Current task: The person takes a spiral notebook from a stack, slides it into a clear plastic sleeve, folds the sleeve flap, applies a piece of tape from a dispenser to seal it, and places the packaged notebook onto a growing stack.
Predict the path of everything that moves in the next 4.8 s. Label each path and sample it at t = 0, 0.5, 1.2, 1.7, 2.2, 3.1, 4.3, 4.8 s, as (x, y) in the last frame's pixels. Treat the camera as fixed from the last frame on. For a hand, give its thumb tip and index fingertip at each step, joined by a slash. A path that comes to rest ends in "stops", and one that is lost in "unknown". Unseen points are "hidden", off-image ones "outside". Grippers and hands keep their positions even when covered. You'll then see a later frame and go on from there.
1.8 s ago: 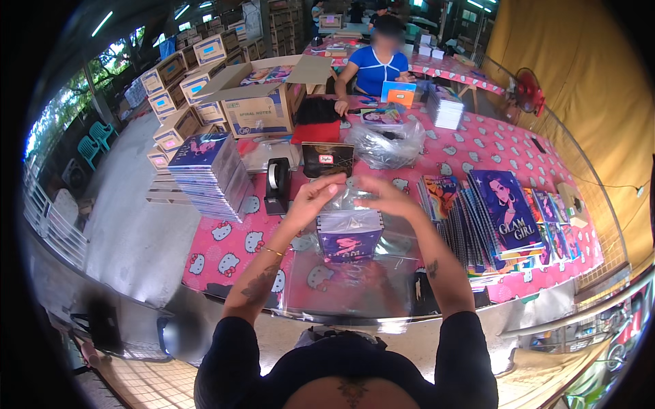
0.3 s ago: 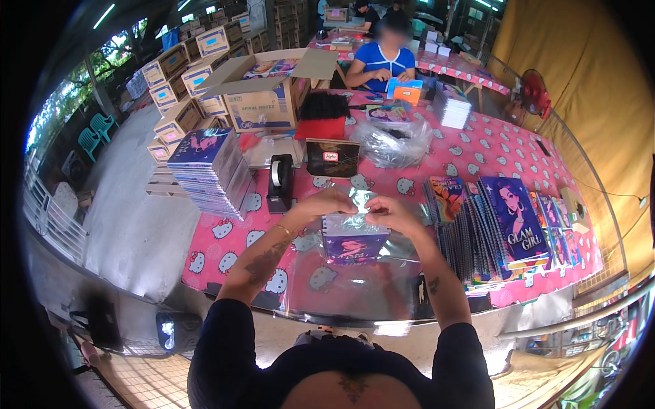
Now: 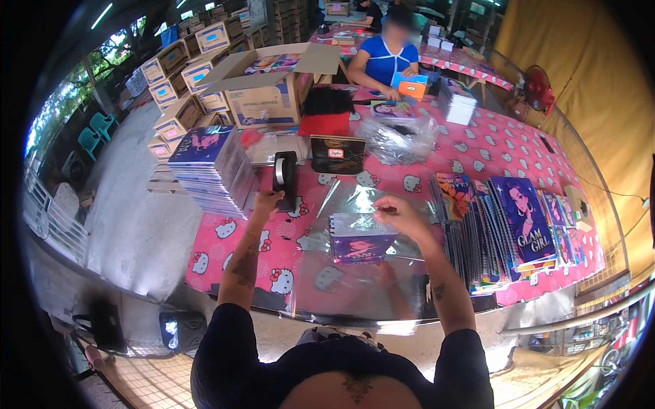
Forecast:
plastic-wrapped bundle of purple spiral notebooks: (362, 237) (367, 237) (365, 242) (371, 237) (373, 253) (358, 268) (373, 253) (363, 261)
left hand: (282, 191)/(279, 192) (285, 196)/(282, 194) (376, 231)/(373, 201) (343, 260)/(335, 226) (285, 183)/(276, 178) (274, 209)/(275, 211) (363, 227)/(368, 222) (379, 230)/(381, 202)
right hand: (375, 214)/(374, 207) (382, 215)/(381, 205) (381, 214)/(386, 194) (394, 255)/(380, 245) (406, 241)/(410, 218) (341, 252)/(345, 231) (384, 268)/(382, 240) (375, 262)/(365, 245)

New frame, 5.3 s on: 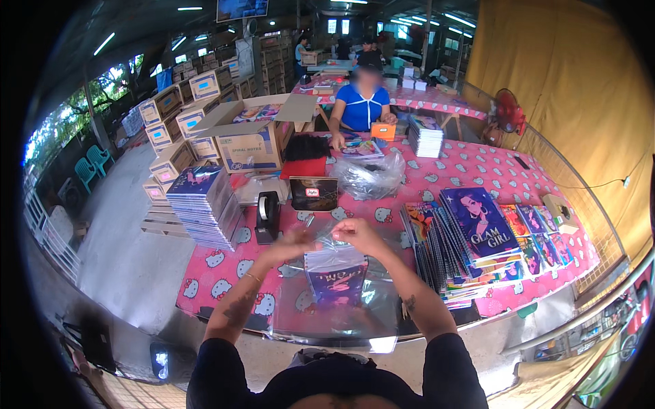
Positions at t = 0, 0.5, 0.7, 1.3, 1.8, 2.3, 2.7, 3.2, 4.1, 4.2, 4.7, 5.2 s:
plastic-wrapped bundle of purple spiral notebooks: (337, 274) (337, 277) (337, 283) (342, 278) (340, 278) (344, 279) (341, 277) (301, 239) (190, 171) stops
bundle of spiral notebooks with purple and blue covers: (481, 222) (481, 222) (481, 222) (481, 222) (481, 222) (481, 222) (481, 222) (481, 222) (481, 222) (481, 222) (468, 220) (471, 215)
left hand: (320, 244)/(318, 230) (321, 263)/(326, 247) (324, 283)/(328, 261) (333, 251)/(336, 249) (261, 222)/(261, 223) (287, 223)/(287, 220) (335, 253)/(342, 254) (271, 250)/(262, 233) (289, 190)/(273, 175) (371, 217)/(367, 192) (438, 251)/(463, 225) (436, 246)/(461, 222)
right hand: (333, 239)/(334, 227) (347, 268)/(340, 247) (348, 274)/(345, 264) (346, 260)/(348, 244) (346, 251)/(345, 240) (349, 250)/(350, 242) (348, 253)/(352, 237) (325, 233)/(336, 207) unknown

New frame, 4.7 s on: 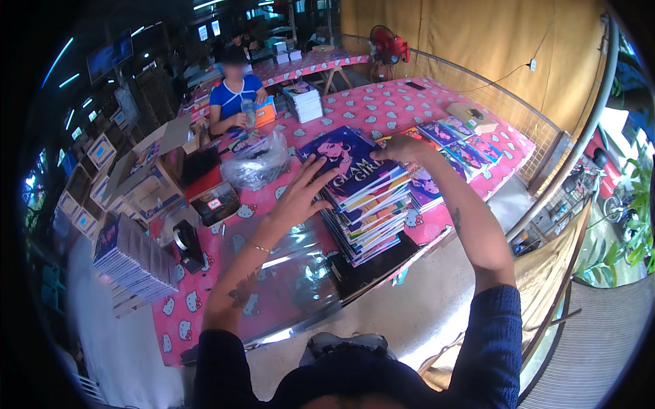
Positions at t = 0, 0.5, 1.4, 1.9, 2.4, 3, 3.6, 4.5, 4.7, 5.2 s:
bundle of spiral notebooks with purple and blue covers: (348, 164) (349, 158) (372, 144) (197, 278) (180, 308) (178, 311) (176, 306) (253, 279) (246, 274) (260, 263)
clear plastic wrapping sheet: hidden hidden hidden hidden hidden hidden (258, 258) (275, 243) (272, 237) (271, 270)
left hand: (328, 206)/(337, 171) (326, 202)/(335, 169) (342, 194)/(363, 187) (199, 298)/(175, 283) (188, 324)/(168, 314) (155, 304)/(118, 297) (185, 316)/(166, 299) (241, 280)/(244, 276) (234, 278)/(237, 275) (245, 263)/(238, 272)
right hand: (368, 160)/(386, 154) (366, 140)/(377, 149) (418, 122)/(388, 111) (211, 279)/(210, 249) (190, 308)/(186, 279) (194, 320)/(188, 292) (192, 317)/(185, 285) (306, 269)/(304, 246) (302, 267)/(297, 241) (300, 260)/(298, 249)

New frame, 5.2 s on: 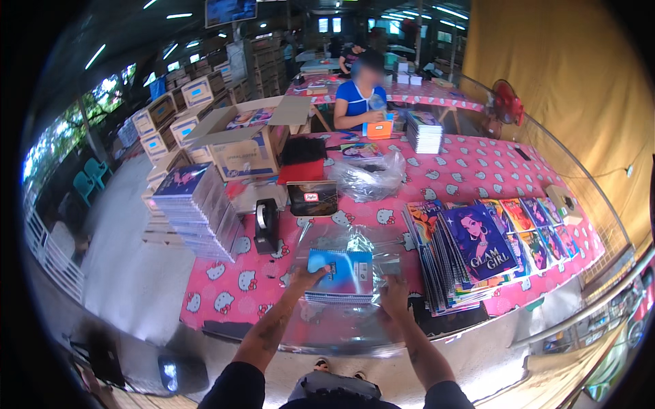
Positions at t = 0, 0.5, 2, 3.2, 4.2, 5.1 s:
bundle of spiral notebooks with purple and blue covers: (340, 275) (346, 275) (346, 275) (359, 273) (345, 275) (349, 275)
clear plastic wrapping sheet: (348, 286) (344, 295) (346, 286) (358, 277) (345, 277) (349, 275)
left hand: (323, 268)/(307, 271) (318, 320)/(314, 313) (292, 279)/(294, 280) (343, 265)/(350, 255) (345, 284)/(348, 272) (265, 241)/(270, 244)
right hand: (380, 289)/(383, 277) (362, 324)/(365, 316) (379, 295)/(388, 282) (332, 306)/(338, 282) (394, 253)/(405, 237) (359, 305)/(360, 285)

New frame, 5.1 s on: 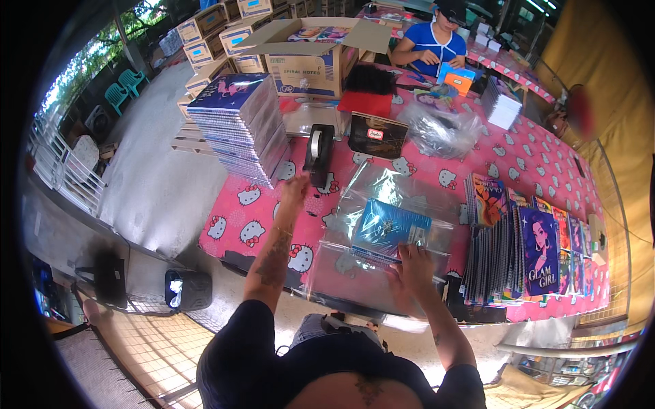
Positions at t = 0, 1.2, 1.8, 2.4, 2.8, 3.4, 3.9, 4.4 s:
bundle of spiral notebooks with purple and blue covers: (393, 231) (391, 232) (391, 225) (381, 221) (394, 221) stops
clear plastic wrapping sheet: (392, 231) (390, 233) (394, 210) (380, 203) (396, 204) (403, 201) (395, 196) (400, 203)
left hand: (307, 170)/(311, 174) (397, 264)/(403, 253) (305, 165)/(303, 164) (344, 187)/(348, 178) (365, 180)/(373, 178) (409, 196)/(407, 160) (389, 178)/(389, 161) (394, 189)/(396, 172)
right hand: (393, 266)/(402, 246) (403, 199)/(409, 201) (406, 238)/(409, 215) (365, 211)/(375, 187) (442, 211)/(457, 190) (425, 197)/(418, 185) (409, 173)/(399, 165) (410, 230)/(417, 172)

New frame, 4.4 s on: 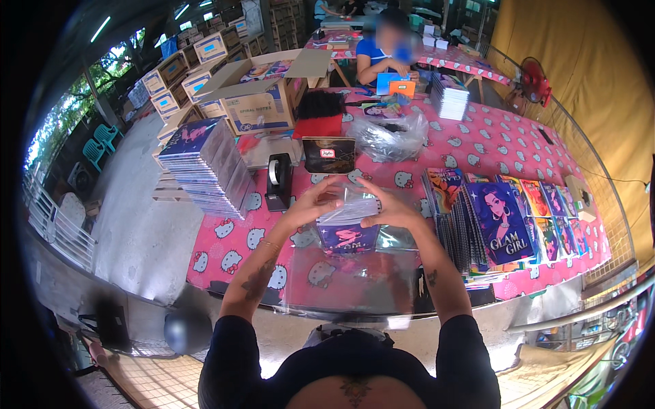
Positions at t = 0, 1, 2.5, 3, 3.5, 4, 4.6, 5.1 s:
left hand: (340, 197)/(342, 182) (334, 232)/(326, 176) (342, 222)/(332, 174) (335, 227)/(338, 208) (340, 206)/(335, 189) (264, 192)/(261, 193) (285, 196)/(282, 195) (343, 203)/(346, 195)
right hand: (362, 231)/(359, 178) (355, 230)/(347, 183) (357, 222)/(358, 188) (355, 220)/(352, 205) (354, 206)/(352, 185) (350, 209)/(350, 198) (359, 208)/(359, 195) (358, 207)/(362, 184)

